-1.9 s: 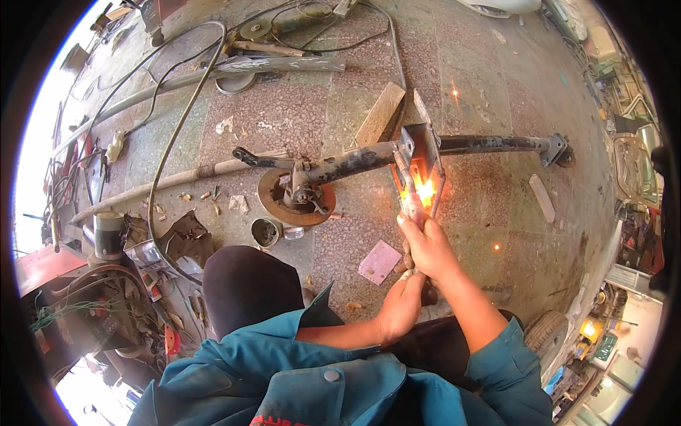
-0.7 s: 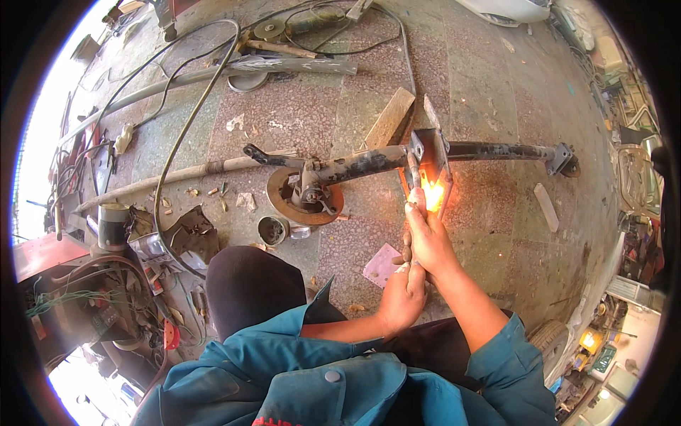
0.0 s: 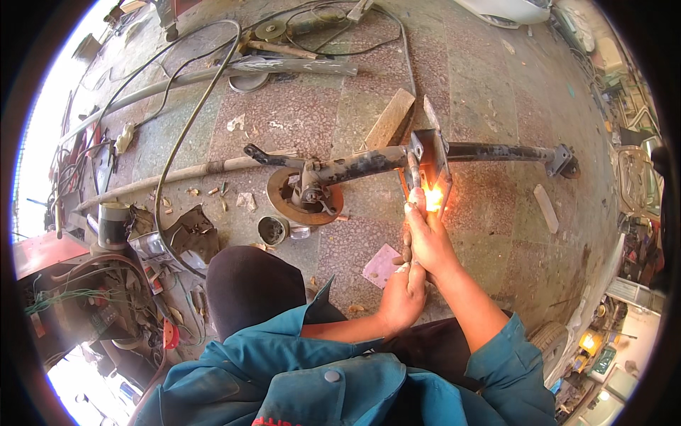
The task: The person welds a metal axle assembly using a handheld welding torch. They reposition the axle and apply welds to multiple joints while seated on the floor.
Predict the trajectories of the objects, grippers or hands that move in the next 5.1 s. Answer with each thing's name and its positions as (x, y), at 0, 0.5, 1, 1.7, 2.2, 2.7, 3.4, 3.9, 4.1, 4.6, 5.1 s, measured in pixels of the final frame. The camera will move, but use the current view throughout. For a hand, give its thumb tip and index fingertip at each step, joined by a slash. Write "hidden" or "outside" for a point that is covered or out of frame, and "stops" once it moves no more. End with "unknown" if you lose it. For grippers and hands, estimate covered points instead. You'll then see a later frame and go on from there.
welding torch: (417, 198) (413, 202) (413, 204) (414, 195) (443, 187) (516, 197) (519, 188) stops
small metal plate with bent rod handle: (446, 166) (446, 167) (447, 167) (446, 165) (436, 123) (438, 159) (468, 174) (440, 139) (436, 145) (445, 158) (443, 159)
left hand: (416, 267)/(421, 283) (416, 269)/(422, 281) (422, 272)/(423, 278) (421, 259)/(423, 271) (434, 265)/(437, 279) (450, 229)/(439, 224) (455, 234)/(445, 237) (435, 158)/(443, 169) (420, 176)/(429, 189) (432, 204)/(433, 217) (419, 203)/(427, 219)
right hand: (409, 204)/(406, 225) (405, 209)/(401, 224) (407, 209)/(404, 227) (409, 197)/(402, 215) (436, 200)/(428, 213) (518, 201)/(494, 205) (520, 191)/(497, 195) stops

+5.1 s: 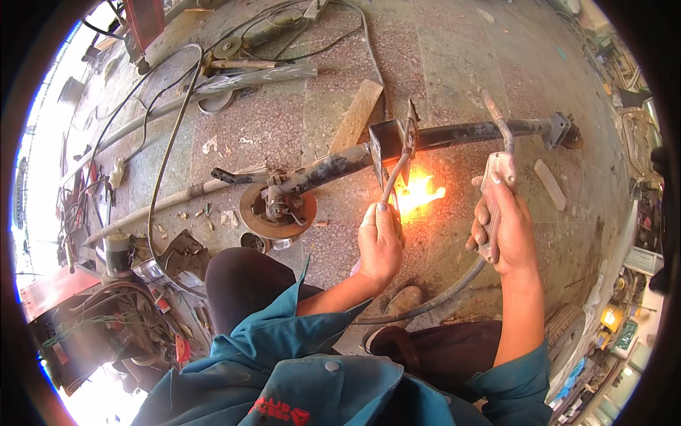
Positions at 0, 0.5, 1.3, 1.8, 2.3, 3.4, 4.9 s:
welding torch: (500, 170) (492, 168) (475, 179) (449, 194) (436, 197) (414, 188) (411, 177)
small metal plate with bent rod handle: (405, 152) (397, 155) (409, 154) (410, 155) (406, 154) (396, 139) (394, 160)
left hand: (383, 204)/(395, 220) (372, 212)/(386, 227) (414, 224)/(413, 238) (415, 220)/(414, 218) (434, 246)/(426, 213) (414, 246)/(407, 215) (412, 230)/(408, 202)
right hand: (499, 174)/(475, 183) (490, 173)/(468, 182) (470, 186)/(453, 196) (440, 209)/(438, 224) (426, 209)/(415, 217) (408, 203)/(408, 227) (405, 189)/(405, 213)

